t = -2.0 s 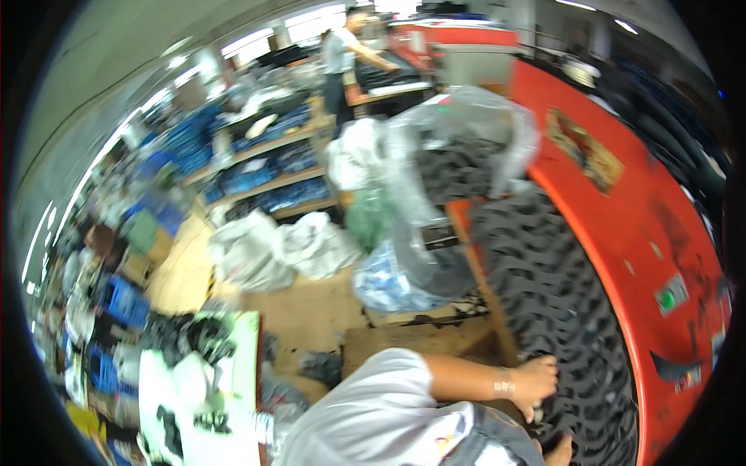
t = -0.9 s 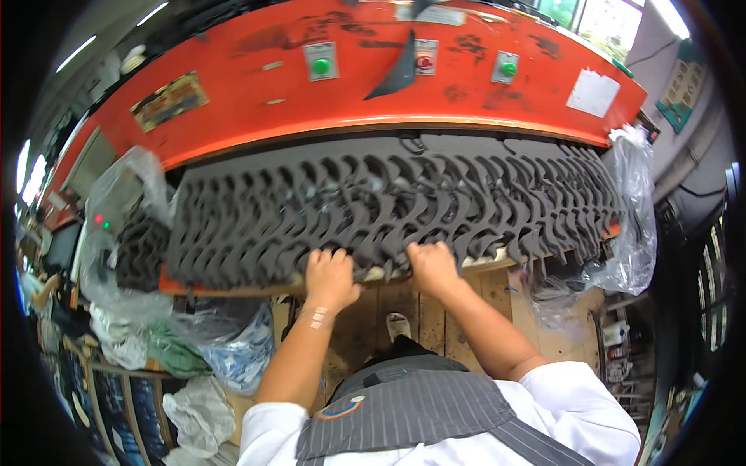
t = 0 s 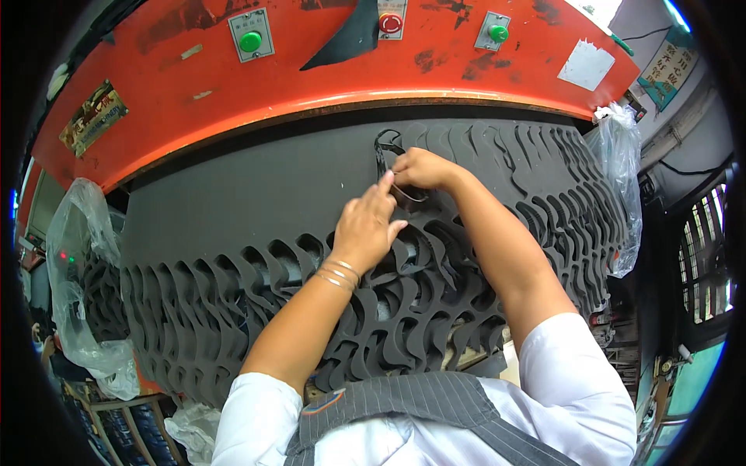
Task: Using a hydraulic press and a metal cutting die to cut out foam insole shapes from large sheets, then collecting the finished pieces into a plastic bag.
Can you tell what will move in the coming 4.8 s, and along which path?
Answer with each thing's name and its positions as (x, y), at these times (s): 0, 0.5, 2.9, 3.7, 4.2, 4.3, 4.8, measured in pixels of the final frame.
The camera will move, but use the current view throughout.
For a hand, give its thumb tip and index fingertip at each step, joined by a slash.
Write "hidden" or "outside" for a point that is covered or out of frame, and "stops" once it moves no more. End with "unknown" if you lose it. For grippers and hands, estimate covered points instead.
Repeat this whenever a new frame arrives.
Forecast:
metal cutting die: (394, 164) (357, 166) hidden hidden (298, 69) (298, 69) (318, 57)
large dark grey foam sheet: (361, 245) (361, 245) (165, 222) (241, 185) (263, 166) (264, 142) (264, 142)
orange-edged sliding press tray: hidden hidden (129, 298) (177, 274) hidden hidden hidden
left hand: (401, 218)/(392, 200) (338, 167)/(331, 158) (219, 220)/(213, 235) (195, 216)/(191, 224) (153, 275)/(144, 282) (138, 201)/(128, 201) (320, 89)/(317, 85)
right hand: (401, 185)/(395, 179) (365, 187)/(364, 184) (285, 227)/(292, 206) (294, 251)/(310, 221) (241, 306)/(270, 282) (237, 193)/(255, 187) (333, 101)/(339, 100)

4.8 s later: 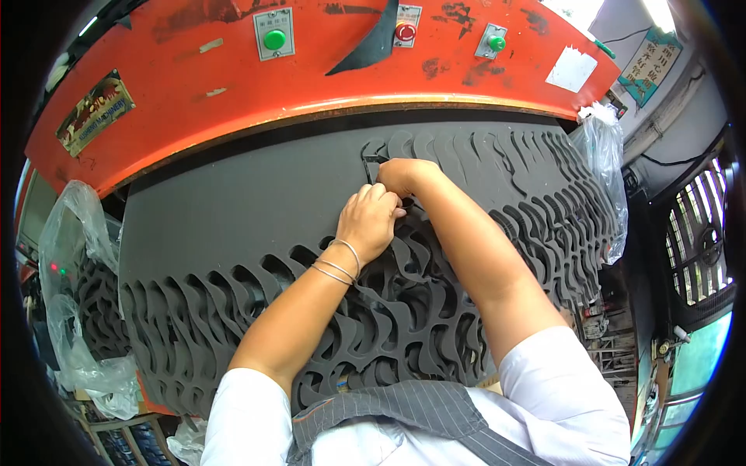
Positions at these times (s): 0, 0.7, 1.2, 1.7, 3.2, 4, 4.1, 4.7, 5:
metal cutting die: (377, 167) (350, 173) (346, 177) (349, 180) hidden hidden hidden (388, 204) (376, 205)
large dark grey foam sheet: (356, 256) (356, 256) (365, 264) (371, 263) (375, 233) (383, 245) (381, 246) (458, 313) (458, 313)
left hand: (398, 217)/(394, 213) (322, 181)/(314, 167) (341, 209)/(325, 179) (345, 201)/(327, 170) (291, 328)/(283, 331) (307, 338)/(292, 340) (308, 347)/(293, 349) (375, 312)/(361, 315) (386, 276)/(379, 274)
right hand: (392, 204)/(391, 196) (352, 194)/(351, 186) (363, 247)/(361, 206) (366, 237)/(364, 197) (373, 348)/(378, 319) (377, 344)/(374, 322) (377, 348)/(376, 329) (380, 271)/(379, 246) (374, 257)/(370, 237)

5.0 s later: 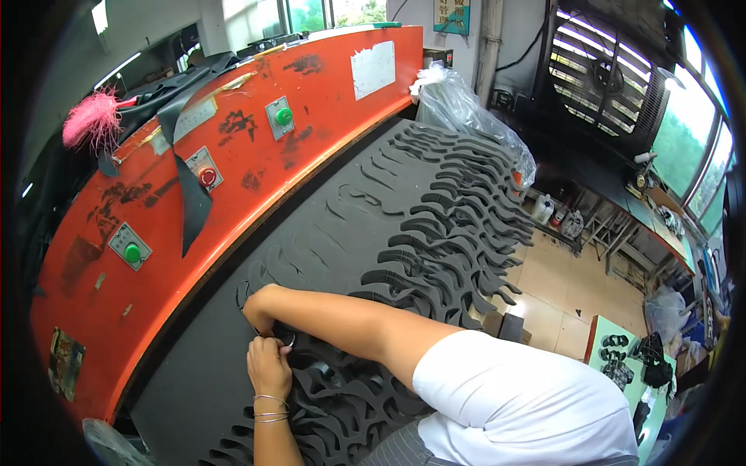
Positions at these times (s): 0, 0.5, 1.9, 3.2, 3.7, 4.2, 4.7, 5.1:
metal cutting die: (252, 308) (269, 252) (243, 328) hidden hidden hidden (257, 331) (272, 343)
large dark grey foam sheet: (356, 285) (356, 285) (299, 366) (322, 361) (310, 356) (317, 358) (305, 373) (317, 389)
orange-edged sliding press tray: hidden hidden hidden (364, 423) (352, 415) (344, 418) (371, 429) (407, 461)
black pointed material strip: (192, 198) (192, 198) (192, 198) (202, 167) (218, 42) hidden hidden hidden
left hand: (286, 349)/(280, 351) (296, 336)/(279, 326) (240, 337)/(220, 323) (258, 434)/(250, 438) (260, 429)/(260, 430) (270, 433)/(275, 438) (298, 451)/(304, 457) outside
right hand: (276, 340)/(267, 328) (263, 266)/(255, 269) (268, 358)/(249, 331) (248, 219)/(242, 190) (224, 61)/(243, 51) (247, 365)/(241, 346) (170, 114)/(197, 104) (265, 355)/(258, 342)

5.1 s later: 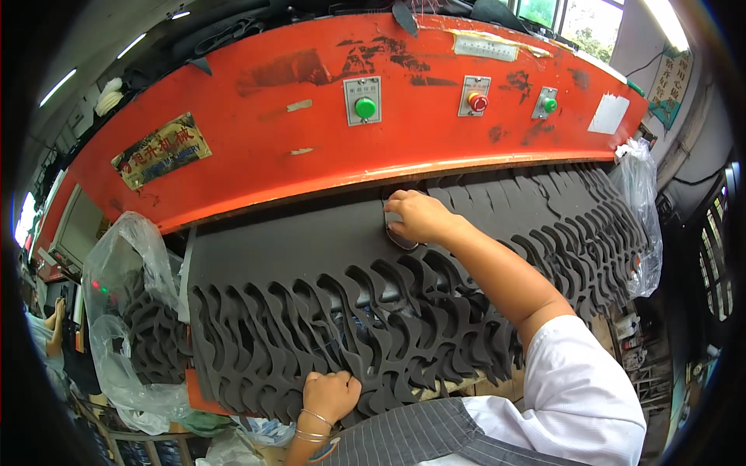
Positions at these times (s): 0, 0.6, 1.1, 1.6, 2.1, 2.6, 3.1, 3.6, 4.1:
metal cutting die: (399, 221) (409, 241) (415, 221) (379, 246) (385, 230) (392, 200) hidden hidden hidden
large dark grey foam sheet: (390, 285) (397, 310) (397, 310) (395, 321) (409, 304) (430, 243) (430, 243) (263, 302) (303, 263)
left hand: (352, 380)/(344, 386) (392, 265)/(386, 236) (383, 256)/(385, 237) (370, 260)/(358, 237) (375, 249)/(361, 222) (414, 129)/(407, 138) (311, 268)/(300, 280) (345, 295)/(325, 294) (351, 284)/(330, 285)
right hand: (395, 226)/(393, 212) (410, 259)/(409, 255) (416, 230)/(413, 232) (383, 305)/(394, 256) (385, 288)/(394, 238) (572, 104)/(586, 105) (536, 155)/(541, 139) (390, 305)/(392, 278) (411, 283)/(416, 253)

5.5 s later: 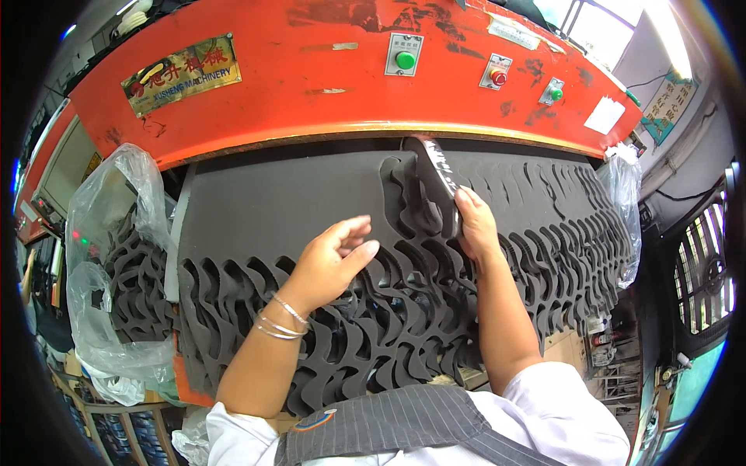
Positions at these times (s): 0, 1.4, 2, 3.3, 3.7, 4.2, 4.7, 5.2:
metal cutting die: (435, 186) (369, 193) (376, 175) (376, 175) (376, 175) (376, 175) (379, 182) (395, 204)
large dark grey foam sheet: (390, 268) (405, 275) (428, 239) (403, 219) (401, 226) (405, 236) (397, 276) (402, 306)
orange-edged sliding press tray: hidden hidden hidden (363, 302) (365, 301) (368, 321) hidden hidden
left hand: (374, 246)/(368, 223) (360, 218)/(344, 187) (351, 172)/(339, 157) (353, 316)/(326, 289) (350, 309)/(330, 287) (351, 328)/(332, 307) (362, 405)/(342, 382) (325, 281)/(315, 233)
right hand: (451, 195)/(441, 187) (372, 258)/(377, 220) (413, 189)/(432, 144) (390, 309)/(397, 274) (379, 302)/(387, 269) (385, 323)/(392, 295) (349, 212)/(380, 202) (401, 264)/(406, 233)

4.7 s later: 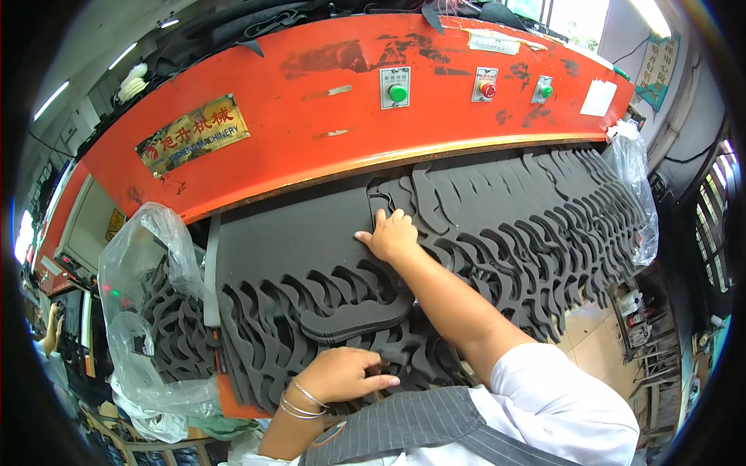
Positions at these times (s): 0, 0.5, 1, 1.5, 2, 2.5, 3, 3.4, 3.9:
metal cutting die: (382, 200) (395, 211) (367, 243) (364, 218) (355, 221) (367, 198) hidden hidden hidden
large dark grey foam sheet: (408, 268) (412, 284) (412, 284) (412, 284) (423, 267) (444, 201) (444, 201) (444, 201) (445, 231)
curved grey foam cutout: hidden hidden (288, 264) (341, 320) (341, 320) (341, 320) (341, 320) hidden hidden
curved grey foam cutout: hidden hidden hidden (354, 278) (354, 278) (344, 219) (422, 126) (377, 242) (365, 276)
left hand: (397, 384)/(378, 371) (351, 277)/(337, 245) (312, 295)/(278, 283) (349, 265)/(329, 235) (350, 246)/(334, 220) (355, 234)/(328, 215) (407, 136)/(408, 136) (367, 270)/(386, 241) (371, 298)/(354, 265)
right hand: (363, 230)/(388, 218) (409, 258)/(410, 234) (376, 293)/(392, 284) (366, 258)/(379, 230) (363, 274)/(367, 244) (529, 110)/(529, 103) (574, 88)/(586, 92) (522, 126)/(529, 109) (422, 333)/(431, 295)

